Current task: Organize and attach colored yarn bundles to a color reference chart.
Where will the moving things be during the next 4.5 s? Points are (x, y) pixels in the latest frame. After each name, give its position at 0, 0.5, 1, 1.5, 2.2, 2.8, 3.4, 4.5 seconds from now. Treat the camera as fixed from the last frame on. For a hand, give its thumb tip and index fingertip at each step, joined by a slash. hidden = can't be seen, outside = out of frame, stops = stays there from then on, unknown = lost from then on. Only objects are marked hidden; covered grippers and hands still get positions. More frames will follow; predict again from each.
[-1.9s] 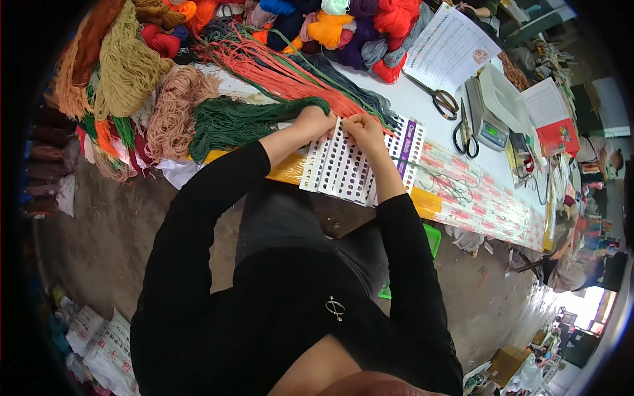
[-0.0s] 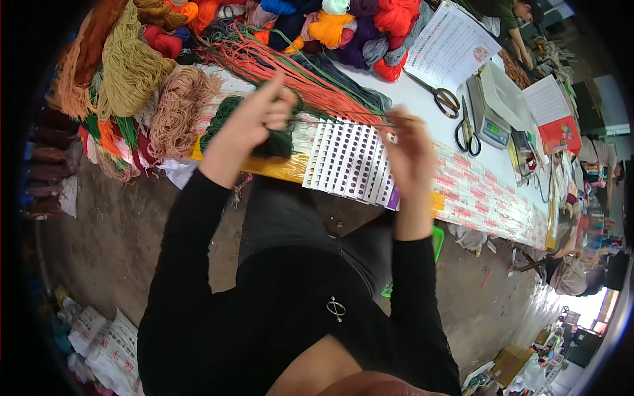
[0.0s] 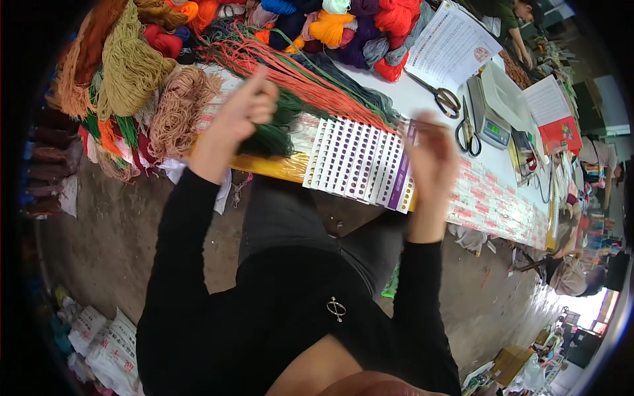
dark green yarn bundle: (266, 129) (247, 111) (259, 118) (257, 115) (248, 106) (256, 120) (258, 122) (265, 117)
left hand: (260, 67)/(267, 92) (231, 38)/(254, 31) (348, 118)/(350, 130) (347, 107)/(345, 116) (248, 46)/(255, 46) (332, 98)/(355, 112) (246, 70)/(251, 79) (363, 126)/(363, 132)
right hand: (444, 134)/(435, 129) (499, 154)/(500, 147) (361, 123)/(359, 130) (359, 124)/(359, 129) (361, 122)/(358, 131) (341, 125)/(336, 128) (476, 154)/(473, 150) (371, 127)/(369, 131)

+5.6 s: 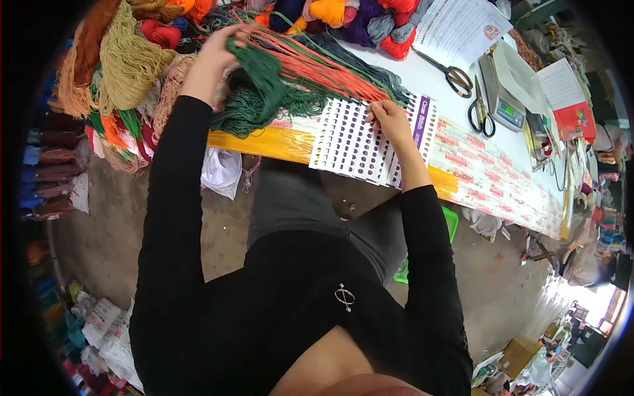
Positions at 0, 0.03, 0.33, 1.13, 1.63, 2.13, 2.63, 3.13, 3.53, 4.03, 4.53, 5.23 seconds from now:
dark green yarn bundle: (256, 89) (245, 91) (251, 86) (265, 102) (266, 101) (260, 103) (266, 104) (263, 102) (240, 103) (275, 106) stops
left hand: (253, 33)/(258, 32) (229, 29)/(234, 28) (305, 66)/(323, 74) (338, 90)/(337, 86) (333, 90)/(334, 82) (334, 86)/(333, 78) (348, 80)/(372, 94) (329, 70)/(343, 98) (119, 68)/(137, 49) (356, 97)/(364, 110) (373, 105)/(374, 112) (364, 99)/(362, 105)
right hand: (373, 104)/(368, 113) (371, 104)/(366, 112) (357, 105)/(352, 106) (358, 111)/(369, 107) (360, 112)/(370, 108) (361, 108)/(370, 106) (358, 104)/(352, 107) (384, 114)/(383, 116) (561, 191)/(558, 193) (385, 111)/(383, 114) (382, 108)/(380, 110) (378, 107)/(377, 113)

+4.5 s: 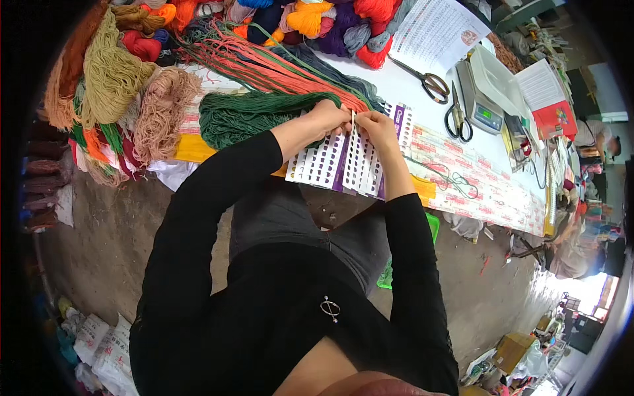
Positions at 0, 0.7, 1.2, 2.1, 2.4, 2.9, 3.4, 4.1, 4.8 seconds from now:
dark green yarn bundle: (253, 114) (251, 115) (236, 109) (254, 113) (254, 114) (242, 113) (221, 116) (258, 115) (260, 115)
left hand: (350, 115)/(351, 122) (342, 110)/(340, 116) (235, 47)/(247, 52) (330, 88)/(356, 105) (332, 89)/(359, 106) (292, 71)/(302, 101) (164, 43)/(194, 22) (357, 119)/(356, 127) (359, 120)/(361, 122)
right hand: (360, 118)/(358, 120) (356, 117)/(354, 123) (345, 125)/(357, 124) (341, 115)/(336, 118) (348, 115)/(341, 120) (382, 127)/(377, 128) (526, 166)/(524, 158) (367, 118)/(365, 122) (365, 118)/(363, 122)

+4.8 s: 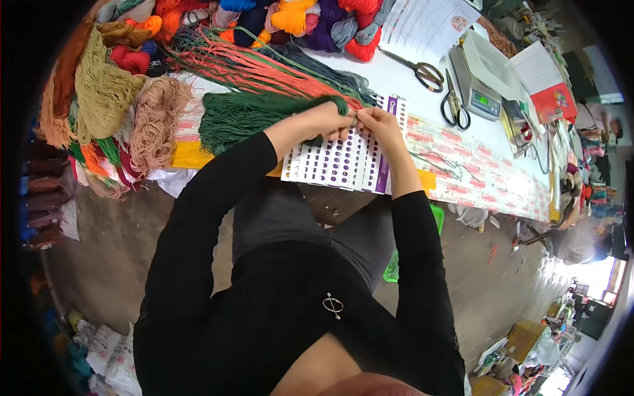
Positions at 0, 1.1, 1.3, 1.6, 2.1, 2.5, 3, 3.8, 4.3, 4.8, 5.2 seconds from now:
dark green yarn bundle: (253, 117) (252, 117) (249, 117) (252, 121) (225, 111) (262, 119) (261, 112) (270, 111) (260, 113) (268, 114) (268, 113)
left hand: (352, 114)/(355, 117) (341, 92)/(366, 107) (340, 95)/(364, 107) (272, 76)/(293, 82) (267, 61)/(288, 58) (357, 110)/(361, 123) (363, 114)/(363, 122) (293, 59)/(297, 59) (339, 92)/(358, 104) (354, 95)/(377, 110) (344, 84)/(371, 98)
right hand: (359, 111)/(357, 116) (341, 118)/(337, 121) (343, 119)/(340, 121) (454, 126)/(449, 120) (476, 132)/(479, 125) (374, 119)/(372, 123) (371, 112)/(369, 120) (371, 117)/(368, 123) (344, 118)/(340, 118) (354, 118)/(350, 121) (368, 120)/(359, 124)

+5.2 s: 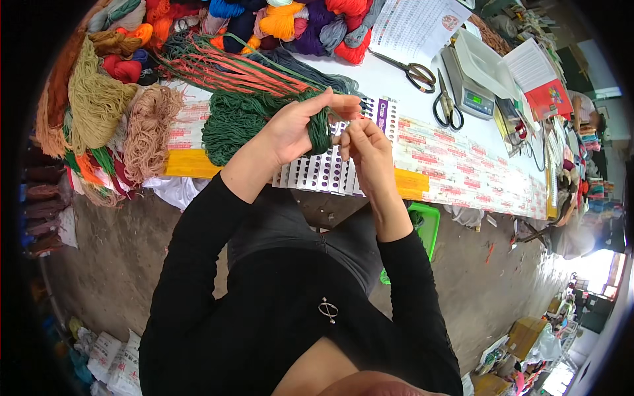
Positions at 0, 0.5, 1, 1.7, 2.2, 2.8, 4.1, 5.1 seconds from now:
dark green yarn bundle: (256, 121) (225, 116) (252, 126) (255, 118) (254, 118) (248, 111) (228, 118) (262, 118)
left hand: (330, 89)/(358, 102) (130, 80)/(143, 71) (346, 110)/(351, 125) (352, 116)/(350, 126) (346, 112)/(343, 118) (320, 94)/(337, 103) (158, 54)/(161, 56) (368, 119)/(366, 124)
right hand: (356, 124)/(347, 129) (548, 193)/(544, 197) (368, 126)/(366, 127) (367, 123)/(366, 126) (366, 122)/(361, 124) (352, 124)/(348, 123) (552, 204)/(547, 207) (374, 124)/(370, 126)

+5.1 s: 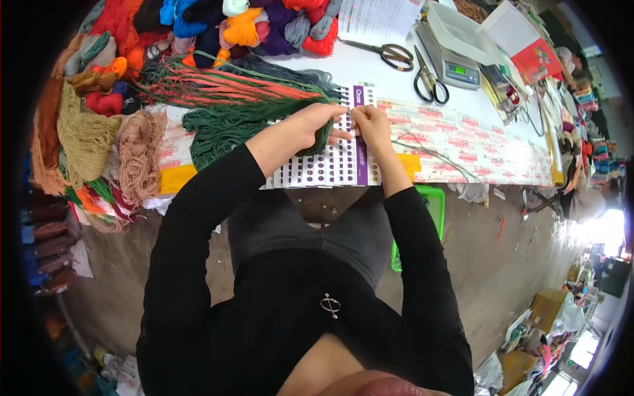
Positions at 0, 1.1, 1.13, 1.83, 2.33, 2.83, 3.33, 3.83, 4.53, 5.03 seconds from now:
dark green yarn bundle: (243, 124) (242, 123) (242, 124) (172, 121) (163, 266) (209, 287) (220, 240) (275, 244) (356, 252) (464, 227)
left hand: (347, 107)/(347, 113) (343, 101)/(350, 101) (346, 111)/(349, 114) (57, 97)/(71, 68) (59, 228)/(95, 199) (185, 336)/(202, 334) (254, 273)/(286, 243) (260, 277)/(266, 265) (329, 266)/(350, 245) (275, 156)/(290, 133)
right hand: (357, 112)/(354, 115) (357, 111)/(355, 115) (357, 112)/(354, 116) (361, 108)/(356, 113) (231, 321)/(239, 332) (273, 272)/(278, 271) (262, 255)/(258, 238) (308, 240)/(311, 228) (382, 260)/(385, 249) (487, 247)/(489, 241)

